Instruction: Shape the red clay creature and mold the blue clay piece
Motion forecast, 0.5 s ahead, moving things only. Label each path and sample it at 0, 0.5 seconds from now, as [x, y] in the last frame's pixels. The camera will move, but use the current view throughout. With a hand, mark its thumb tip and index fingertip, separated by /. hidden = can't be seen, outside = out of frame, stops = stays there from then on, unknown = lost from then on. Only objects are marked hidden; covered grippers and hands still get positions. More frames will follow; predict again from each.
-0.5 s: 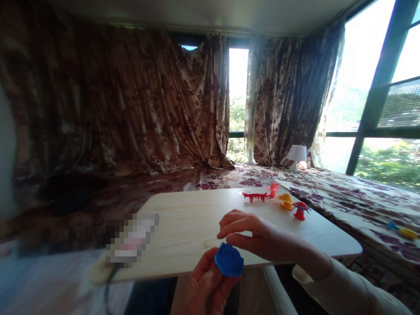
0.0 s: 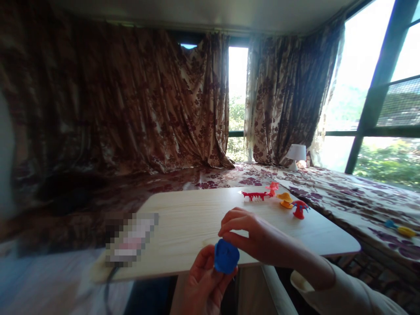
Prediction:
right hand: [224, 237]/[221, 245] [220, 240]/[227, 252]

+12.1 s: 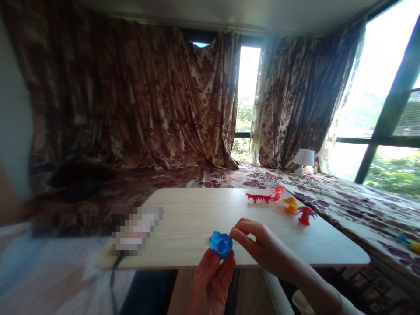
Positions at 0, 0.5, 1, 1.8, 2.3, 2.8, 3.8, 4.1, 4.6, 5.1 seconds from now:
blue clay piece: [221, 244] [230, 250] [225, 248] [238, 241] [235, 250] [234, 250] [227, 231] [228, 232] [217, 237] [224, 249]
right hand: [231, 231]/[233, 245] [228, 237]/[230, 248] [231, 238]/[225, 241] [237, 235]/[234, 245] [232, 242]/[227, 249] [229, 248]/[225, 253] [233, 229]/[230, 235] [234, 229]/[231, 236] [221, 236]/[217, 243] [223, 233]/[218, 233]

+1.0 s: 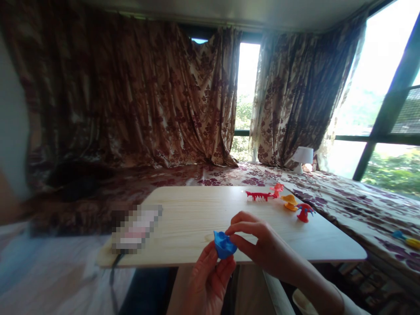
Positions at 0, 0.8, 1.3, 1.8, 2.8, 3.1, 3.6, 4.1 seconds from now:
blue clay piece: [224, 246] [237, 239] [234, 248] [233, 248] [226, 229] [227, 230] [216, 235] [223, 247]
left hand: [218, 252]/[216, 243] [236, 256]/[226, 235] [232, 260]/[227, 236] unknown
right hand: [230, 236]/[225, 239] [236, 232]/[233, 243] [231, 240]/[226, 246] [228, 246]/[224, 251] [233, 227]/[229, 233] [233, 227]/[230, 233] [220, 234]/[216, 241] [222, 231]/[217, 231]

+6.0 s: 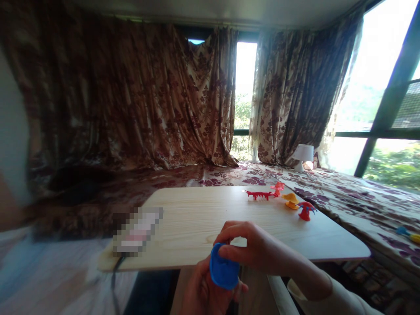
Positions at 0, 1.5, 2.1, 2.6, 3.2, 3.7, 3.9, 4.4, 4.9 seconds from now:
blue clay piece: [224, 267] [224, 263] [225, 266] [224, 266] [225, 269] [222, 255] [225, 256] [228, 264] [228, 268]
left hand: [218, 256]/[229, 261] [218, 252]/[230, 286] [220, 256]/[232, 280] [223, 259]/[231, 286] [221, 258]/[233, 291] [215, 251]/[228, 273] [216, 251]/[231, 269] [216, 257]/[224, 259] [216, 259]/[230, 258]
right hand: [219, 254]/[214, 253] [219, 251]/[219, 254] [220, 247]/[221, 253] [220, 243]/[219, 250] [220, 241]/[211, 252] [221, 229]/[211, 232] [222, 239]/[218, 245] [218, 241]/[213, 246] [220, 256]/[215, 257]

